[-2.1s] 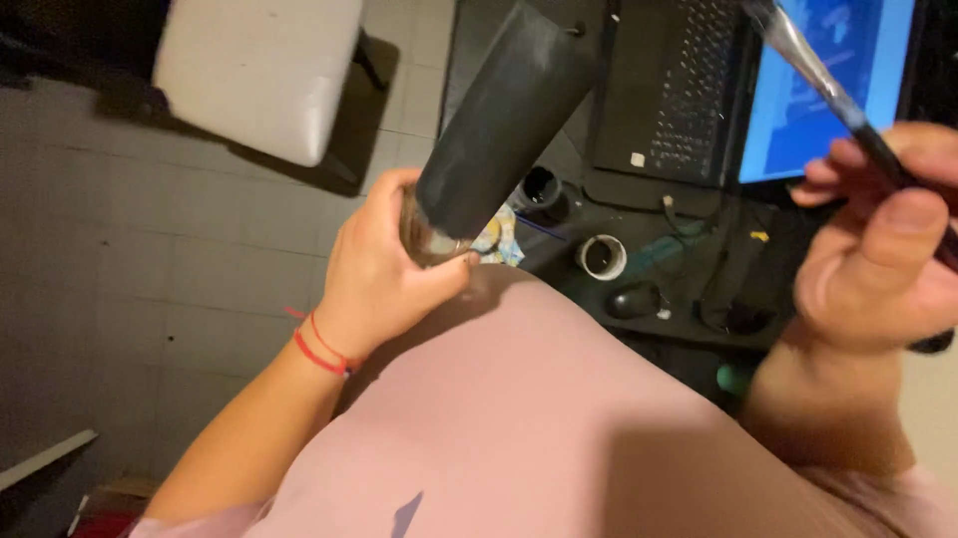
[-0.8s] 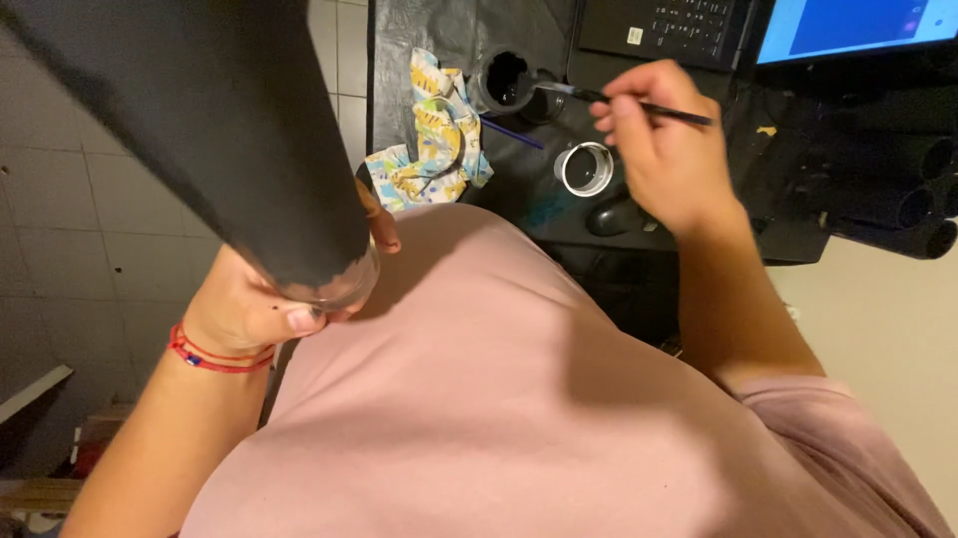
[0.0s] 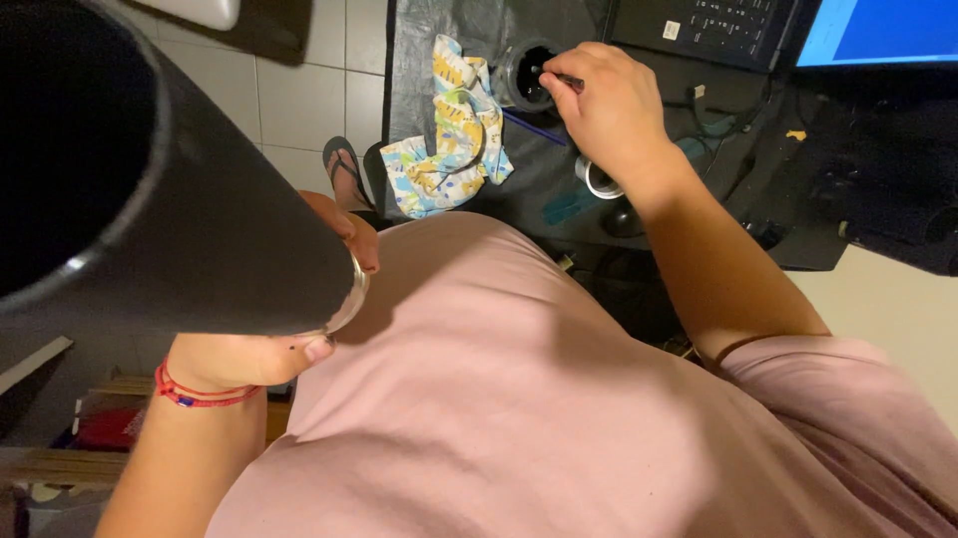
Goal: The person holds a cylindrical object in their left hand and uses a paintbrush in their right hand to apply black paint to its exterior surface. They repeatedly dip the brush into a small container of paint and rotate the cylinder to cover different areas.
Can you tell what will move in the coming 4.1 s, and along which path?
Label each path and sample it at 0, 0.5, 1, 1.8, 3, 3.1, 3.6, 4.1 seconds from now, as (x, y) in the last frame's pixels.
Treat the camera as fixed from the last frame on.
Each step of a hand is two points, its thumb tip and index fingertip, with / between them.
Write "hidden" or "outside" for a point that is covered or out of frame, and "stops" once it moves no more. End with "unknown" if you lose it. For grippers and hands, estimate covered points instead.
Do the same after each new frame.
tall black-painted glass: (165, 209) (194, 209) (226, 152) (104, 293) outside outside outside outside
black-handled paintbrush: (560, 78) (559, 76) (669, 63) outside hidden hidden outside outside
left hand: (324, 346)/(353, 259) (327, 355)/(353, 270) (354, 356)/(363, 254) (130, 521)/(210, 431) outside/(65, 484) outside/(53, 480) outside/(30, 465) (38, 527)/(16, 440)
right hand: (546, 78)/(549, 71) (543, 75)/(546, 70) (680, 48)/(668, 60) outside unknown

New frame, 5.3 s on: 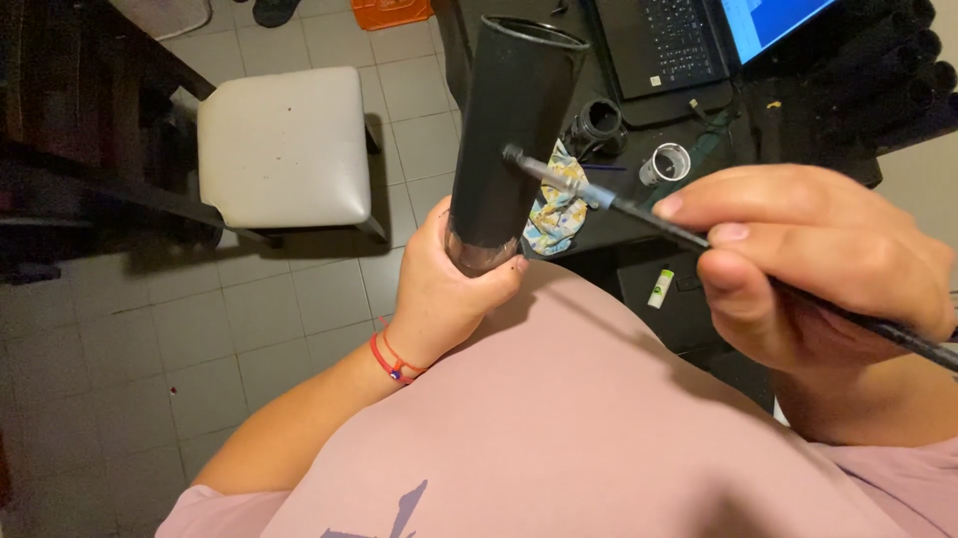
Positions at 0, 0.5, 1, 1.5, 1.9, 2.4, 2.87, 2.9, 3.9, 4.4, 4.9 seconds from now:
tall black-painted glass: (506, 146) (512, 146) (510, 146) (514, 142) (514, 147) (514, 150) (498, 151) (500, 153) (510, 155) (527, 149) (522, 144)
black-handled paintbrush: (711, 247) (774, 164) (771, 177) (745, 240) (838, 167) (804, 164) (820, 140) (822, 145) (744, 220) (718, 224) (656, 335)
left hand: (516, 262)/(494, 217) (515, 262)/(494, 224) (512, 262)/(492, 222) (515, 258)/(496, 217) (527, 273)/(508, 241) (524, 279)/(504, 252) (513, 275)/(494, 247) (513, 275)/(495, 246) (509, 284)/(510, 266) (524, 273)/(504, 247) (516, 264)/(497, 236)
right hand: (734, 256)/(735, 244) (855, 208)/(870, 190) (870, 227)/(869, 203) (793, 273)/(796, 251) (953, 231)/(921, 194) (911, 212)/(889, 196) (919, 150)/(886, 171) (927, 161)/(892, 175) (763, 277)/(779, 252) (666, 270)/(655, 225) (637, 348)/(630, 301)

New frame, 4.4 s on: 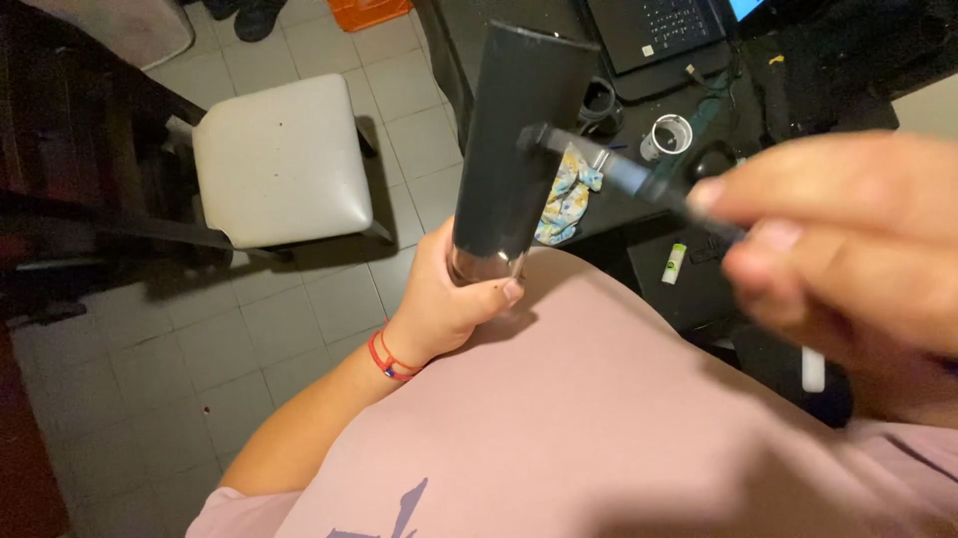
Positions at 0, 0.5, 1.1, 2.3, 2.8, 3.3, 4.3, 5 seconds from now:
tall black-painted glass: (513, 155) (510, 149) (515, 135) (573, 78) outside outside (528, 91) (561, 91)
black-handled paintbrush: (718, 224) (663, 344) (649, 322) (704, 209) (837, 48) outside (604, 75) (709, 15)
left hand: (524, 284)/(501, 257) (516, 273)/(494, 245) (523, 251)/(502, 219) (572, 181)/(534, 145) (660, 103)/(631, 91) (685, 107)/(688, 80) (638, 146)/(619, 155) (665, 156)/(624, 136)
right hand: (667, 276)/(651, 230) (645, 358)/(633, 311) (616, 344)/(602, 279) (692, 219)/(686, 219) (846, 80)/(855, 43) outside (591, 91)/(607, 94) outside/(723, 9)

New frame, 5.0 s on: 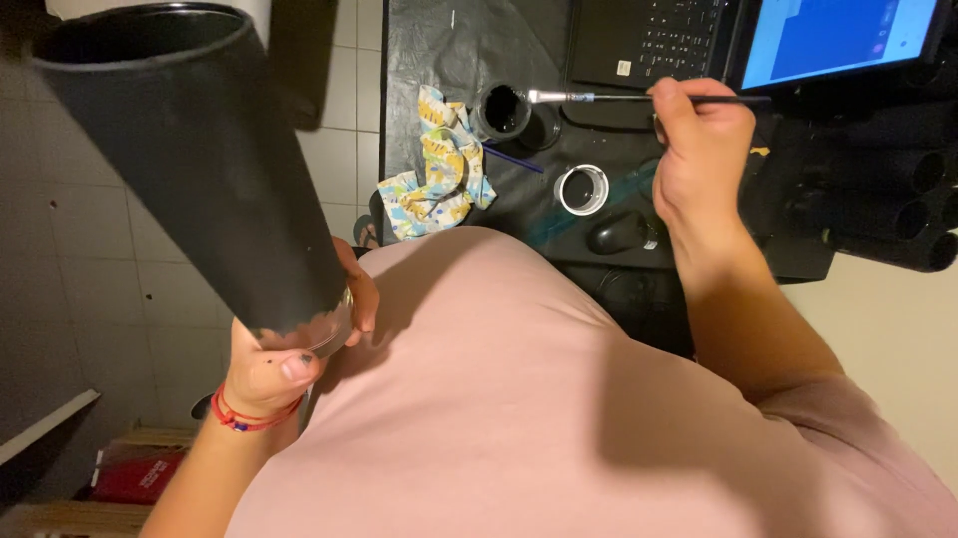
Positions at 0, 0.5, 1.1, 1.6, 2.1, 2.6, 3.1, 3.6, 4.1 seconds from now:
tall black-painted glass: (228, 187) (262, 185) (276, 164) (324, 151) (273, 196) (265, 199) (265, 203) (315, 166) (379, 163)
black-handled paintbrush: (641, 97) (602, 92) (706, 149) (705, 173) (550, 111) (519, 116) (537, 97) (746, 103) (696, 166)
left hand: (312, 361)/(356, 261) (321, 363)/(360, 264) (316, 339)/(373, 258) (340, 329)/(412, 273) (305, 342)/(375, 286) (302, 348)/(351, 312) (303, 348)/(368, 286) (336, 338)/(398, 300) (358, 369)/(448, 311)
right hand: (659, 82)/(661, 99) (606, 88)/(610, 89) (758, 161)/(734, 142) (809, 271)/(803, 184) (533, 111)/(541, 113) (497, 117)/(508, 115) (521, 97)/(527, 99) (838, 80)/(796, 95) (772, 245)/(797, 198)

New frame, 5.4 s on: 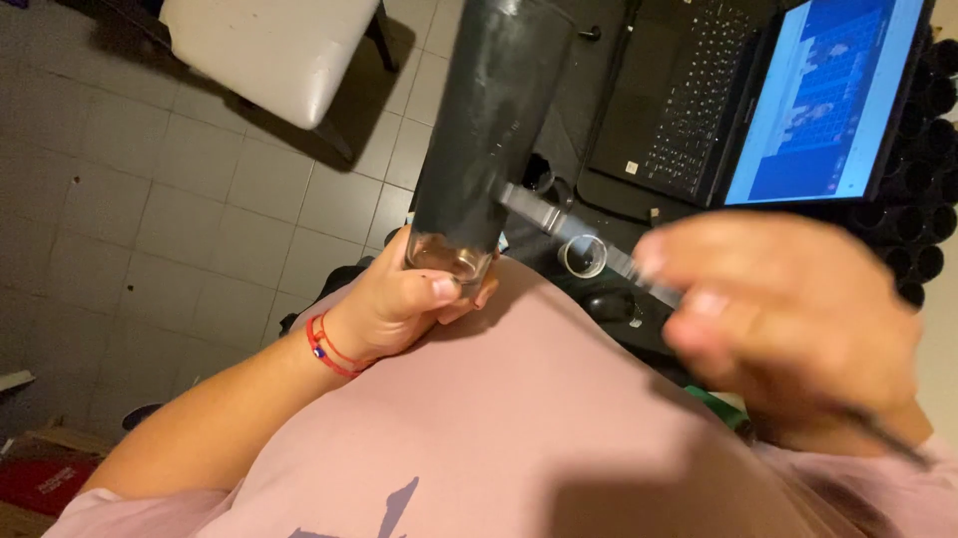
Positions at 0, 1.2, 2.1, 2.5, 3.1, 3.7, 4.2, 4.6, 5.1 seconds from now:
tall black-painted glass: (484, 142) (488, 136) (507, 142) (503, 146) (512, 166) (513, 172) (516, 165) (513, 148) (512, 148)
black-handled paintbrush: (681, 299) (677, 266) (715, 263) (752, 223) (775, 246) (677, 301) (695, 302) (755, 264) (785, 266)
left hand: (460, 288)/(477, 278) (485, 274)/(459, 253) (469, 280)/(444, 280) (442, 286)/(474, 273) (471, 299)/(474, 281) (480, 293)/(476, 265) (482, 287)/(467, 259) (416, 278)/(491, 264) (419, 271)/(488, 282)
right hand: (712, 337)/(704, 298) (676, 311)/(674, 265) (709, 313)/(717, 262) (747, 282)/(728, 216) (782, 317)/(803, 278) (708, 342)/(706, 286) (710, 322)/(703, 264) (812, 379)/(818, 337) (803, 335)/(813, 297)

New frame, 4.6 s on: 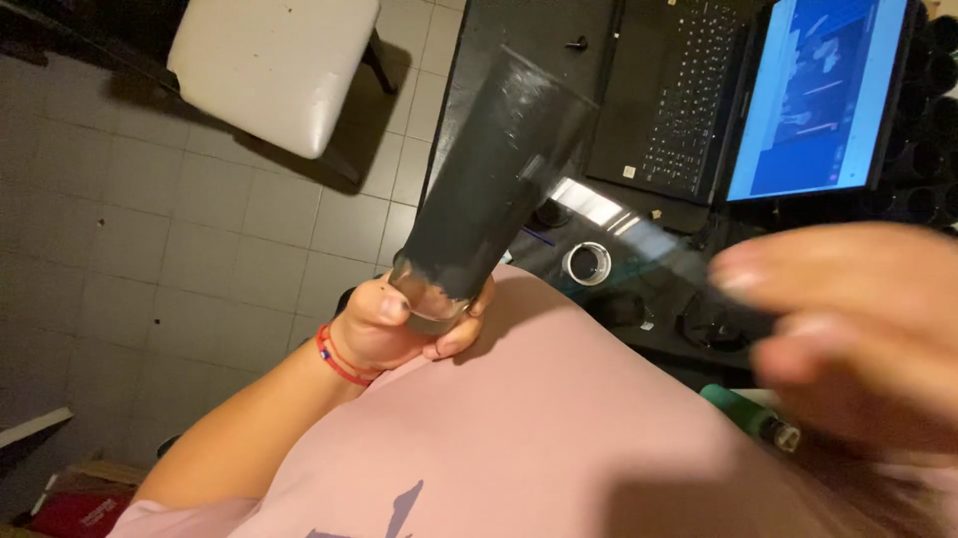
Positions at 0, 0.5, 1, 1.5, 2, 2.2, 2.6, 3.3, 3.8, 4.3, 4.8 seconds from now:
tall black-painted glass: (488, 187) (489, 185) (481, 163) (483, 172) (490, 166) (489, 171) (484, 169) (486, 178) (484, 180) (475, 194) (484, 209)
black-handled paintbrush: (726, 284) (750, 288) (673, 294) (705, 268) (670, 280) (639, 318) (642, 286) (732, 222) (720, 233) (744, 163) (786, 137)
left hand: (405, 320)/(478, 297) (408, 312)/(478, 313) (421, 288)/(487, 291) (435, 303)/(489, 290) (460, 304)/(476, 297) (472, 305)/(445, 318) (470, 297)/(441, 312) (408, 287)/(469, 297) (407, 287)/(466, 301) (402, 300)/(463, 306) (402, 311)/(475, 301)
right hand: (793, 394)/(790, 355) (774, 353)/(777, 318) (683, 336)/(684, 284) (710, 322)/(669, 268) (673, 360)/(661, 312) (686, 376)/(656, 328) (634, 329)/(635, 298) (729, 258)/(741, 259) (708, 271)/(714, 272) (789, 140)/(786, 179) (864, 101)/(844, 139)

